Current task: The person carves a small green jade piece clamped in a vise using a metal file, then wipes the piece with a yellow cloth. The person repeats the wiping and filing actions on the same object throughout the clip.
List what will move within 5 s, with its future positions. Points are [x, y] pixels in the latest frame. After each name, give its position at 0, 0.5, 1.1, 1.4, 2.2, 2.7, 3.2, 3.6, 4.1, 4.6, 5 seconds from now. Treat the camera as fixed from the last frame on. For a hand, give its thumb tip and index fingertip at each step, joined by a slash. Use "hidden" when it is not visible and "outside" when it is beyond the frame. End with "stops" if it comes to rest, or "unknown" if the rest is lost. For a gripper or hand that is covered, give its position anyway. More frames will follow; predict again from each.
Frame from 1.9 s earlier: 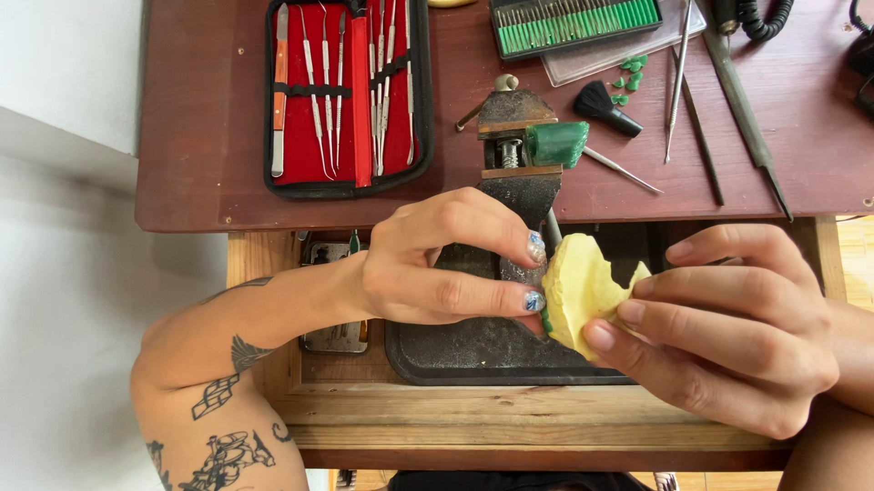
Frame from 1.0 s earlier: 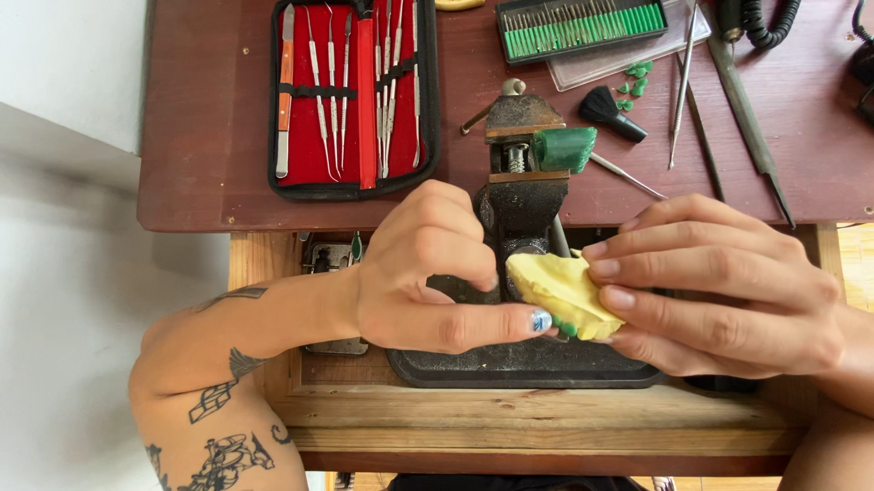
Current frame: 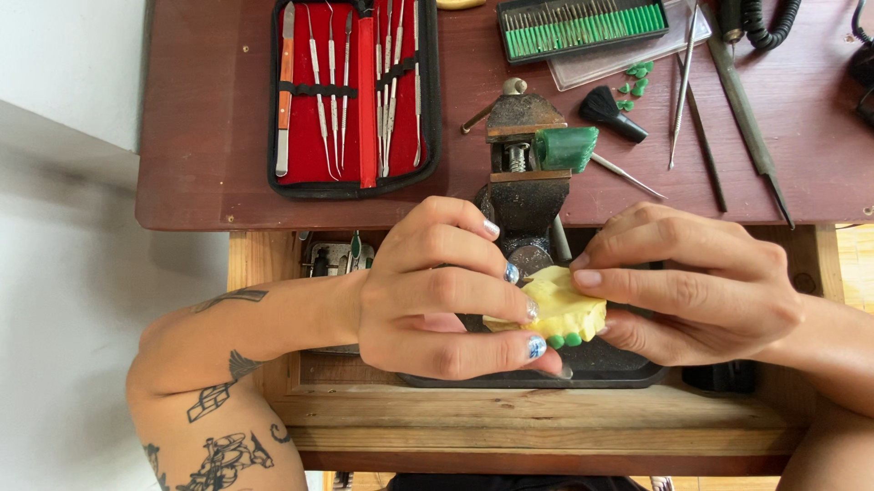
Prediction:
yellow dental cast: [563, 306] [583, 301] [579, 305] [572, 294] [566, 287] [563, 289] [571, 281] [653, 190] [739, 77] [751, 81] [743, 75]
small green carved piece: [564, 341] [563, 288] [555, 306] [546, 324] [520, 276] [510, 283] [514, 296] [525, 253] [540, 241] [555, 236] [547, 251]
left hand: [563, 366]/[532, 346] [539, 301]/[559, 274] [538, 304]/[548, 287] [537, 326]/[537, 305] [518, 306]/[508, 264] [500, 315]/[480, 272] [494, 336]/[473, 272] [512, 271]/[512, 248] [520, 258]/[530, 234] [533, 261]/[540, 248] [539, 261]/[539, 239]
right hand: [605, 329]/[584, 277] [586, 348]/[598, 291] [569, 344]/[600, 294] [571, 336]/[602, 294] [580, 304]/[605, 274] [581, 295]/[597, 269] [579, 289]/[596, 261] [695, 192]/[698, 150] [769, 51]/[766, 42] [782, 69]/[773, 69] [690, 131]/[702, 121]

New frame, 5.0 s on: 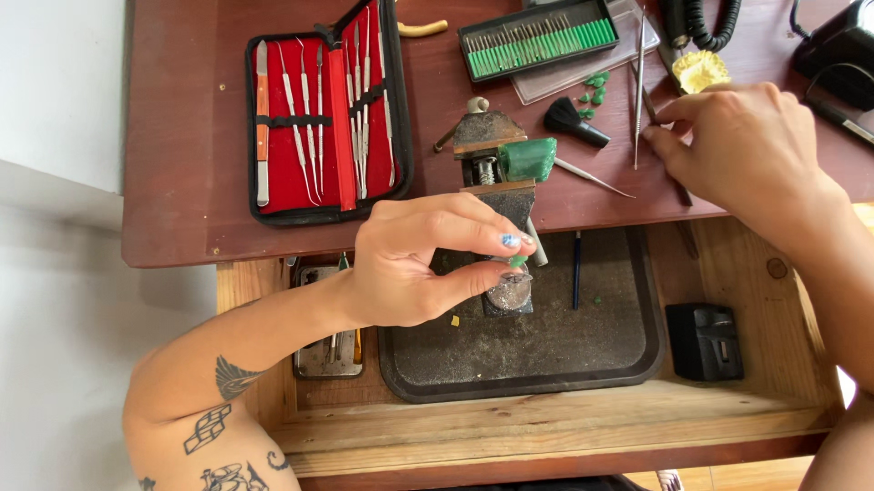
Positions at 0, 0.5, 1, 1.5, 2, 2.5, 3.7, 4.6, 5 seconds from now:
thin metal needle file: [651, 112] [660, 111] [694, 109] [515, 219] [504, 204] [505, 200] [508, 208] [528, 217] [512, 212]
left hand: [511, 270]/[507, 250] [513, 266]/[507, 245] [507, 262]/[506, 245] [509, 262]/[508, 238] [522, 272]/[519, 254] [525, 268]/[515, 245] [527, 265]/[520, 241] stops
right hand: [653, 134]/[665, 123] [681, 125]/[688, 127] [749, 105]/[748, 101] [635, 257]/[618, 248] [617, 242]/[600, 240] [611, 238]/[591, 239] [614, 248]/[592, 246] [637, 261]/[619, 250] [617, 254]/[601, 248]

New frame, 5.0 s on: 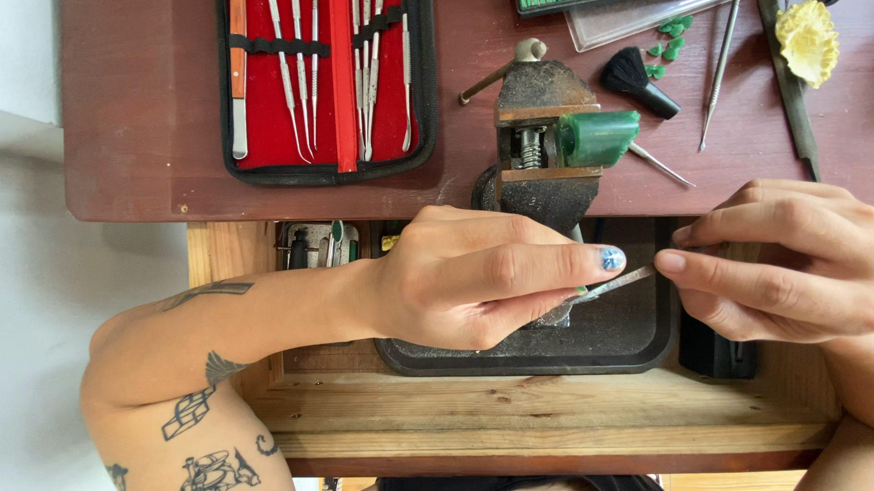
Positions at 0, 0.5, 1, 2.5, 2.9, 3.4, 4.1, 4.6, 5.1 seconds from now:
small green carved piece: [582, 291] hidden hidden hidden hidden hidden [564, 272] stops
thin metal needle file: [643, 273] [632, 274] [640, 275] [644, 276] [641, 272] [692, 242] [636, 267] stops
left hand: [580, 277]/[596, 262] [581, 277]/[601, 267] [577, 269]/[605, 270] [584, 273]/[608, 269] [589, 278]/[606, 269] [577, 297]/[575, 285] [572, 283]/[566, 202] [570, 281]/[575, 193] [566, 273]/[589, 206]
right hand: [685, 268]/[665, 258] [681, 278]/[656, 256] [681, 280]/[664, 263] [685, 296]/[670, 265] [689, 278]/[667, 261] [719, 237]/[721, 223] [665, 266]/[656, 245] [663, 257]/[658, 237] [668, 260]/[659, 244]

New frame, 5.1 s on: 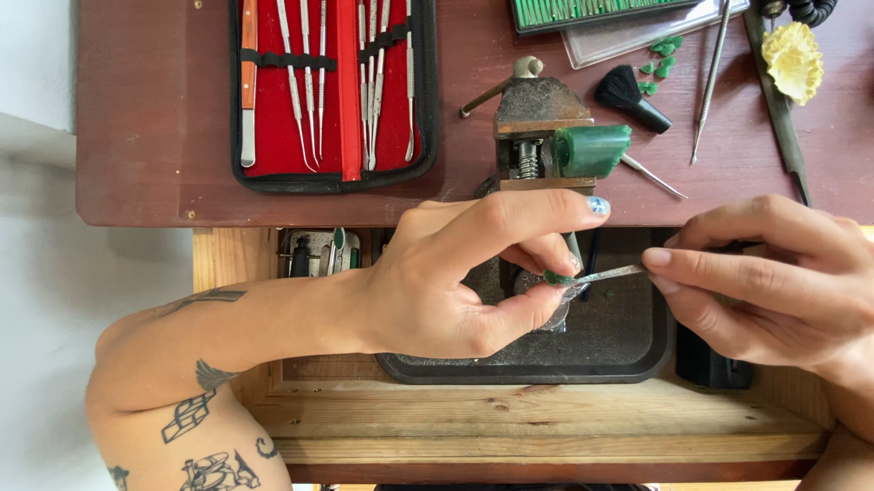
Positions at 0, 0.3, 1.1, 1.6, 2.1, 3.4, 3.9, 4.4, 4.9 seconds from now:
small green carved piece: [559, 278] [562, 280] [558, 279] [566, 286] [576, 293] hidden hidden hidden hidden
thin metal needle file: [631, 270] [632, 275] [669, 254] [656, 268] [655, 276] [631, 281] [625, 281] [612, 281] [625, 279]
left hand: [562, 280]/[584, 216] [567, 267]/[600, 236] [568, 273]/[591, 243] [571, 301]/[550, 306] [564, 304]/[561, 303] [558, 293]/[554, 300] [562, 295]/[538, 300] stops
right hand: [662, 269]/[653, 253] [670, 281]/[657, 261] [701, 252]/[700, 236] [686, 259]/[680, 245] [692, 270]/[682, 257] [668, 282]/[654, 268] [660, 282]/[648, 264] [650, 290]/[635, 265] [660, 284]/[646, 263]

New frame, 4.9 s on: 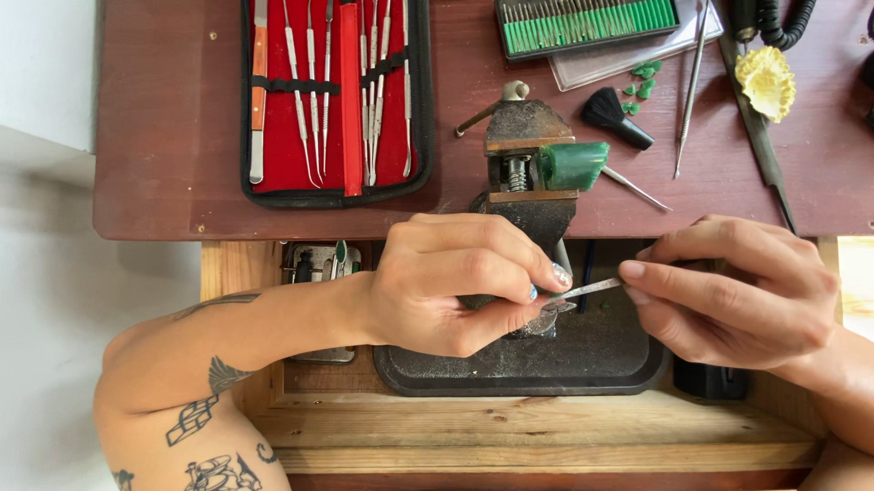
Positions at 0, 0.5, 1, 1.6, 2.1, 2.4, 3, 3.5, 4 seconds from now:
small green carved piece: hidden [563, 303] [549, 281] [555, 300] stops
thin metal needle file: [609, 284] [635, 285] [624, 285] [622, 290] [612, 288] [606, 288] [598, 288] [600, 286] [610, 291]
left hand: [546, 300]/[528, 300] [541, 311]/[552, 302] [547, 307]/[551, 297] [535, 310]/[543, 301] [530, 306]/[533, 303] stops
right hand: [642, 288]/[629, 268] [666, 284]/[661, 267] [659, 285]/[647, 268] [655, 291]/[646, 275] [648, 291]/[635, 276] [642, 298]/[628, 274] [635, 293]/[621, 273] [634, 292]/[626, 273] [646, 299]/[636, 279]

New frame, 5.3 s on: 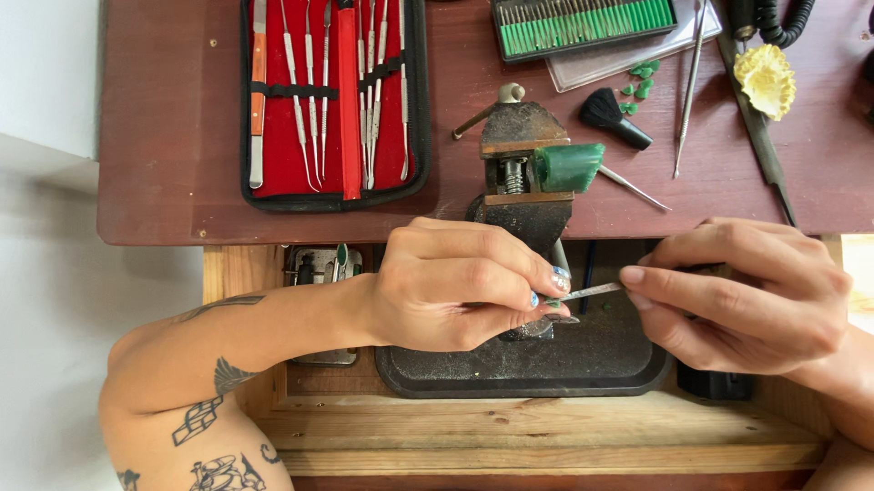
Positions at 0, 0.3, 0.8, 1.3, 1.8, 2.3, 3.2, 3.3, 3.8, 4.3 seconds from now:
thin metal needle file: [609, 288] [637, 274] [614, 289] [615, 287] [638, 274] [654, 272] [643, 286] [639, 291] [633, 298] [624, 302]
left hand: [548, 309]/[534, 305] [545, 311]/[533, 300] [533, 310]/[534, 304] [535, 312]/[536, 306] [539, 296]/[536, 285] [541, 288]/[555, 286] [553, 320]/[543, 306] [545, 324]/[550, 312] [548, 332]/[541, 318] [554, 337]/[542, 319]
right hand: [647, 291]/[633, 275] [662, 263]/[658, 254] [647, 286]/[637, 273] [648, 288]/[640, 274] [663, 266]/[667, 260] [679, 265]/[683, 252] [673, 283]/[668, 267] [670, 292]/[664, 273] [667, 297]/[658, 282] [660, 308]/[648, 288]

